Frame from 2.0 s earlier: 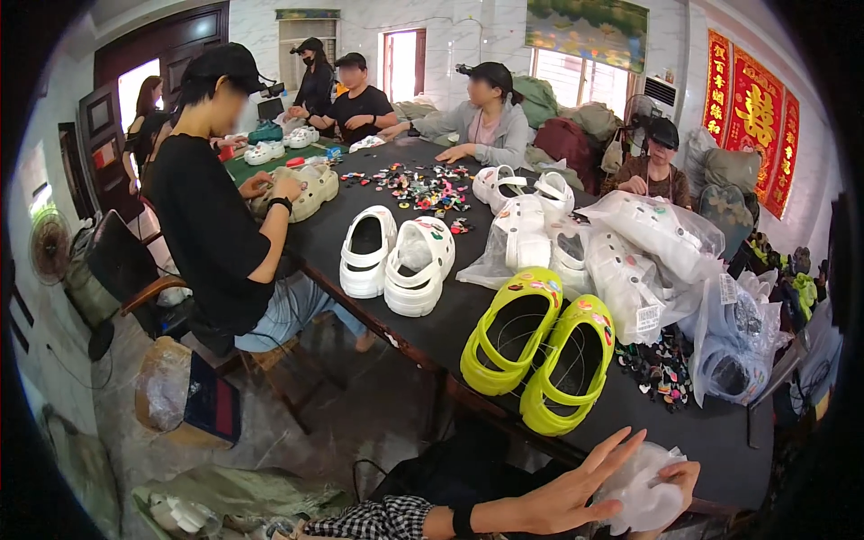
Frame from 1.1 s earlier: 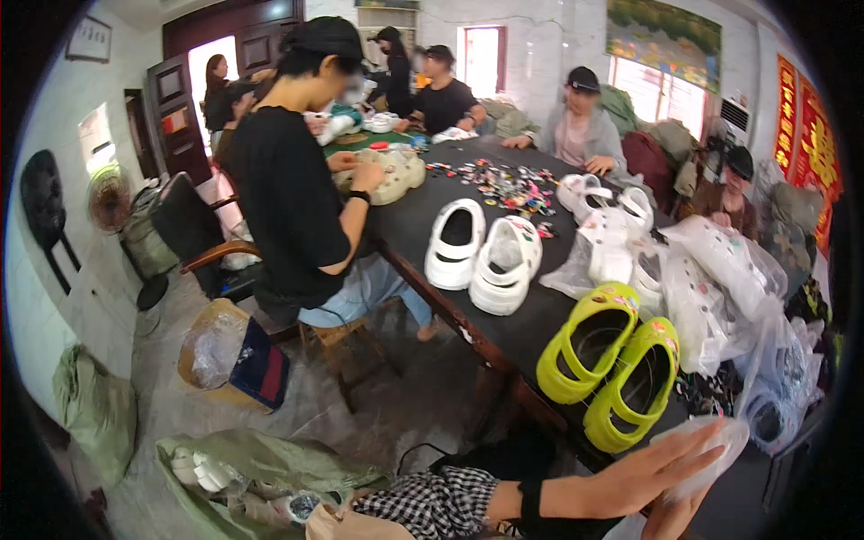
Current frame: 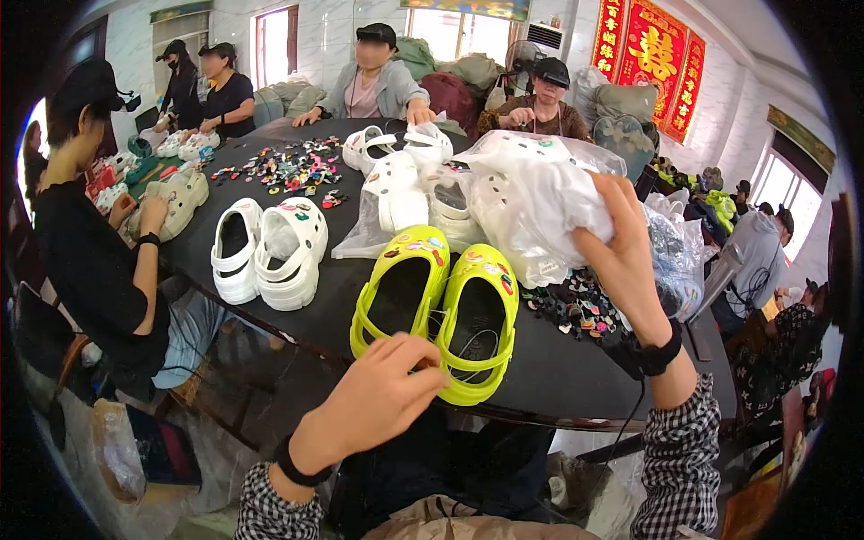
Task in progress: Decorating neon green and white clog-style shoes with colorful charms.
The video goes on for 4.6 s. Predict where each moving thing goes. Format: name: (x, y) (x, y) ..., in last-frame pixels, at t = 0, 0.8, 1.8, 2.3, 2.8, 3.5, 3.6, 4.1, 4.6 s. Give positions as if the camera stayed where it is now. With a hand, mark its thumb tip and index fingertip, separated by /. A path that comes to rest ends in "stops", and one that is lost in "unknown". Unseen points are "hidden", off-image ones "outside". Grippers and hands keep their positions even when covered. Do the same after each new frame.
crumpled clear plastic bag: (547, 216) (445, 203) (441, 278) (409, 297) (421, 291) (405, 289) (383, 294) (428, 278) (417, 296)
neon green clog (left shoe): (401, 290) (398, 303) (397, 286) (389, 287) (403, 289) (402, 291) (385, 297) (431, 295) (425, 297)
left hand: (430, 382)/(438, 374) (412, 392)/(416, 383) (402, 371)/(400, 343) (398, 362)/(396, 338) (403, 363)/(401, 340) (411, 370)/(403, 342) (406, 371)/(397, 342) (379, 361)/(391, 313) (419, 298)/(420, 291)
right hand: (581, 230)/(584, 175) (479, 213)/(458, 151) (428, 322)/(428, 318) (418, 319)/(378, 293) (438, 312)/(407, 307) (433, 308)/(406, 295) (436, 335)/(399, 317) (489, 471)/(519, 416) (514, 425)/(528, 408)

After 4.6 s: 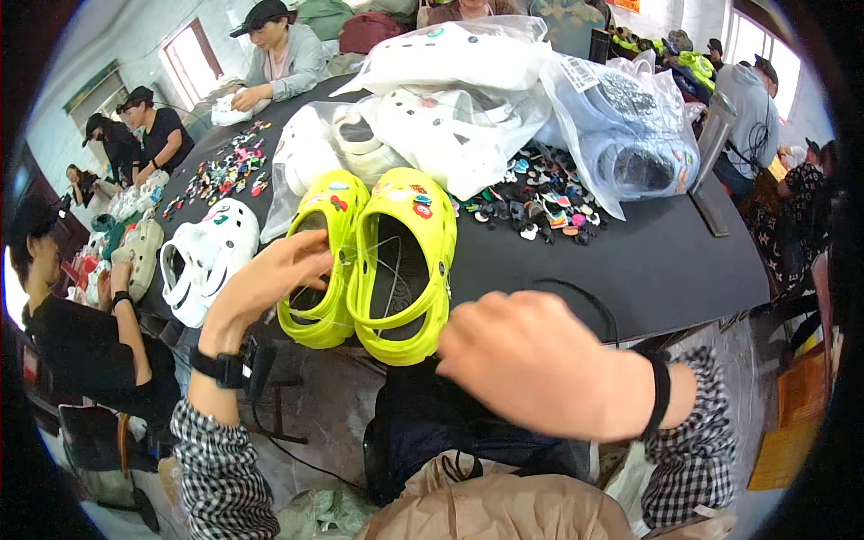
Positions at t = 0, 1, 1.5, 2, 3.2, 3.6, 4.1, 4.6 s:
crumpled clear plastic bag: (308, 260) (280, 324) hidden hidden hidden hidden hidden hidden
neon green clog (left shoe): (324, 256) (289, 274) (338, 296) (335, 295) (340, 294) (332, 294) stops
neon green clog (right shoe): (401, 265) (401, 284) (460, 291) (450, 294) (455, 302) (445, 302) stops
round red charm: (423, 211) (419, 283) (486, 307) (463, 298) (493, 315) (491, 286) (463, 261) hidden
dark blue charm: (421, 200) (416, 254) (483, 283) (459, 275) (482, 286) (453, 271) (454, 282) (459, 276)
beige lettered charm: hidden (297, 244) (360, 281) (356, 282) (366, 288) (346, 282) (360, 301) (359, 296)
red cherry charm: (339, 204) (319, 259) (383, 294) (379, 294) (389, 300) (369, 294) (382, 311) (382, 305)
left hand: (320, 260)/(331, 248) (354, 326)/(326, 312) (430, 353)/(384, 327) (419, 343)/(375, 320) (421, 353)/(386, 336) (410, 347)/(373, 328) (420, 352)/(382, 335) (422, 347)/(383, 329)
right hand: (456, 379)/(469, 354) (458, 421)/(439, 408) (485, 411)/(490, 397) (505, 389)/(501, 359) (494, 305)/(502, 316) (505, 274)/(502, 302) (441, 293)/(480, 267) (465, 268)/(484, 269)

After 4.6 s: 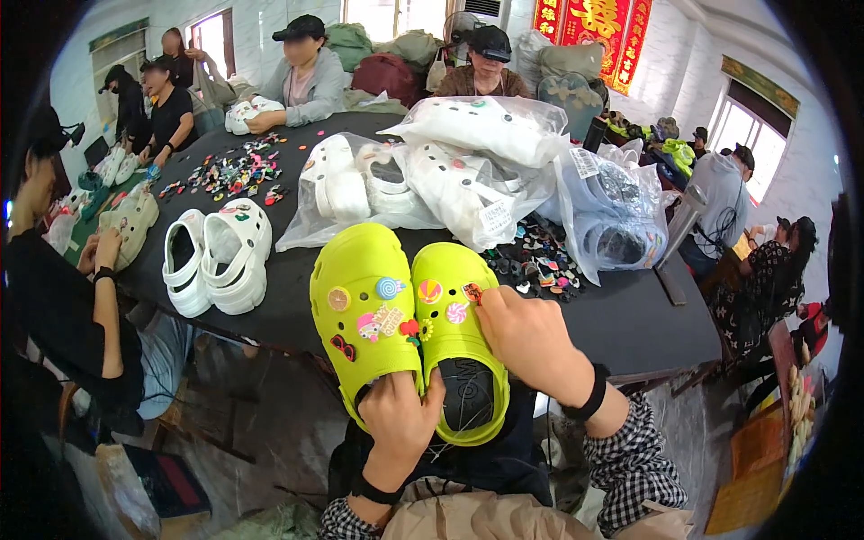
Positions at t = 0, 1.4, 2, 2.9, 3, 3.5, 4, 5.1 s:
neon green clog (left shoe): (366, 317) (372, 315) (373, 315) (383, 309) (385, 308) (390, 308) (373, 309) (384, 309)
neon green clog (right shoe): (459, 337) (463, 347) (462, 347) (467, 343) (468, 344) (469, 344) (459, 342) (468, 354)
beige lettered charm: (387, 319) (395, 312) (399, 308) (429, 286) (432, 286) (441, 291) (503, 226) hidden
red cherry charm: (409, 329) (415, 321) (423, 316) (434, 309) (435, 308) (443, 315) (406, 311) (430, 315)
left hand: (436, 371)/(406, 351) (444, 371)/(408, 347) (441, 368)/(418, 356) (441, 363)/(424, 345) (442, 362)/(426, 346) (441, 365)/(429, 347) (426, 364)/(404, 344) (433, 365)/(415, 347)
right hand: (486, 308)/(500, 311) (419, 312)/(429, 307) (380, 320)/(428, 310) (431, 282)/(445, 305) (433, 280)/(447, 306) (444, 284)/(455, 311) (519, 216)/(502, 253) (416, 311)/(391, 295)

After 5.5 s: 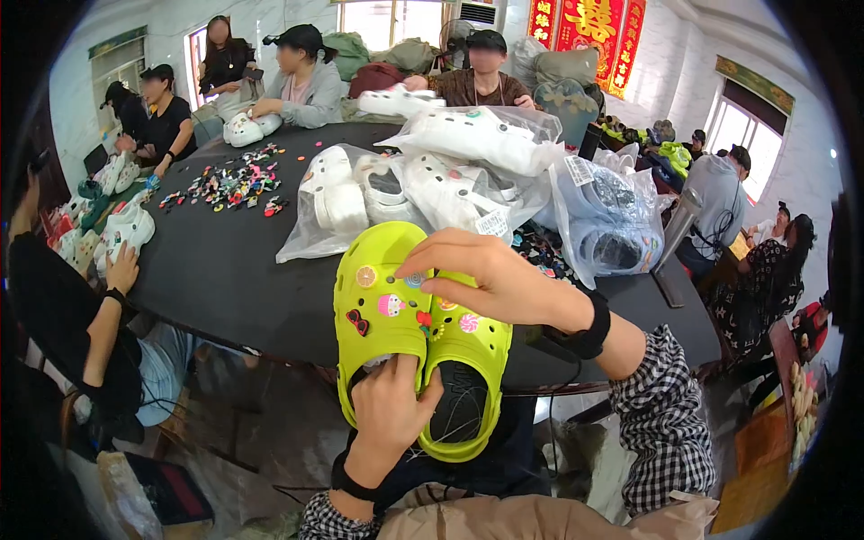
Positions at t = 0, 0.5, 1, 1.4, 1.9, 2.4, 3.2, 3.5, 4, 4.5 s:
red cherry charm: (424, 320) (415, 316) (412, 323) (420, 322) (432, 319) (425, 302) (435, 302) hidden hidden hidden
left hand: (432, 371)/(414, 351) (435, 370)/(410, 343) (437, 367)/(406, 340) (435, 367)/(410, 339) (431, 366)/(411, 344) (431, 358)/(404, 327) (433, 349)/(412, 303) (421, 331)/(397, 293) (408, 313)/(408, 281) (407, 317)/(401, 288)
right hand: (428, 296)/(411, 281) (427, 300)/(443, 303) (401, 319)/(421, 315) (416, 319)/(429, 320) (434, 313)/(439, 314) (424, 301)/(432, 301) (430, 287)/(443, 302) (420, 288)/(428, 290) (417, 275)/(425, 286) (405, 283)/(413, 288)

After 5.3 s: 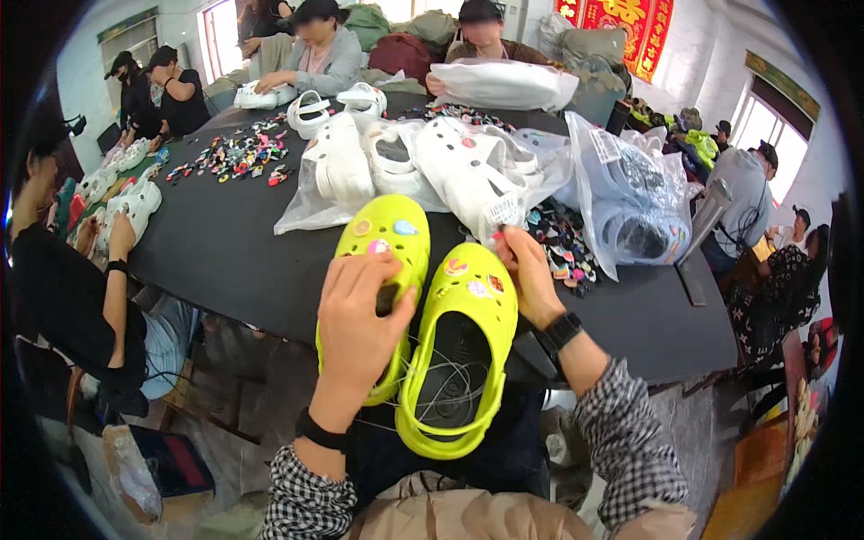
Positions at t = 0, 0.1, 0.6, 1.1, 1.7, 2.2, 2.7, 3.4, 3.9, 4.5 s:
crumpled clear plastic bag: hidden hidden (371, 286) (350, 327) (350, 356) hidden hidden hidden hidden hidden
neon green clog (left shoe): (374, 286) (380, 285) (381, 275) (368, 286) (361, 308) (375, 316) (363, 320) stops
neon green clog (right shoe): (458, 347) (458, 347) (464, 343) (461, 345) (463, 340) (476, 346) (461, 347) stops
red cherry charm: (498, 236) (494, 221) (522, 204) hidden hidden hidden hidden hidden hidden hidden
left hand: (399, 292)/(394, 268) (404, 289)/(396, 264) (429, 356)/(399, 312) (427, 383)/(377, 318) (441, 405)/(380, 345) (436, 411)/(400, 377) (422, 396)/(399, 362) (425, 393)/(393, 356) (426, 392)/(398, 360) (424, 395)/(393, 365)
right hand: (510, 230)/(496, 244) (499, 223)/(484, 241) (529, 216)/(519, 222) (574, 243)/(582, 212) (486, 390)/(511, 316) (489, 399)/(523, 332) (475, 418)/(515, 339) (553, 280)/(544, 240) (568, 237)/(553, 229) (547, 257)/(539, 248)

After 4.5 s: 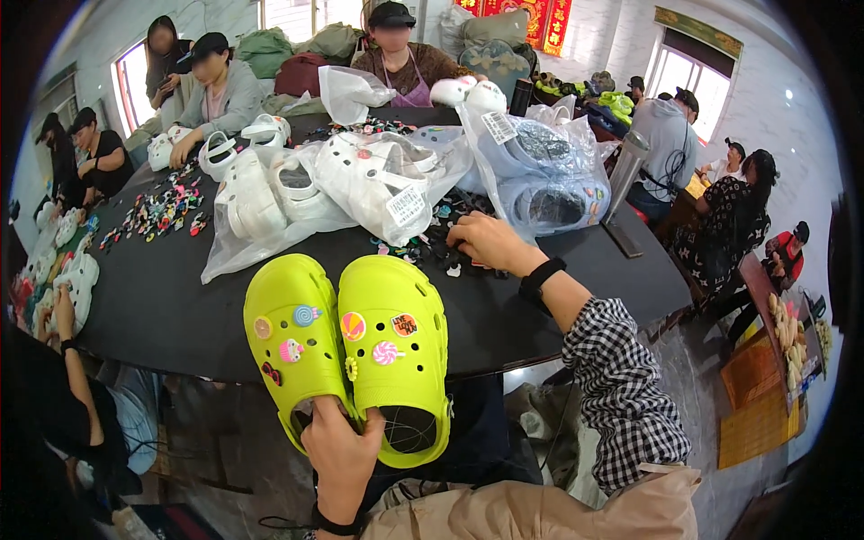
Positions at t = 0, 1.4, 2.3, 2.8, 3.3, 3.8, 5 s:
right hand: (462, 249)/(452, 242) (473, 254)/(467, 250) (454, 229)/(447, 233) (461, 243)/(452, 232) (471, 251)/(469, 235) (483, 267)/(470, 258) (466, 238)/(468, 240)

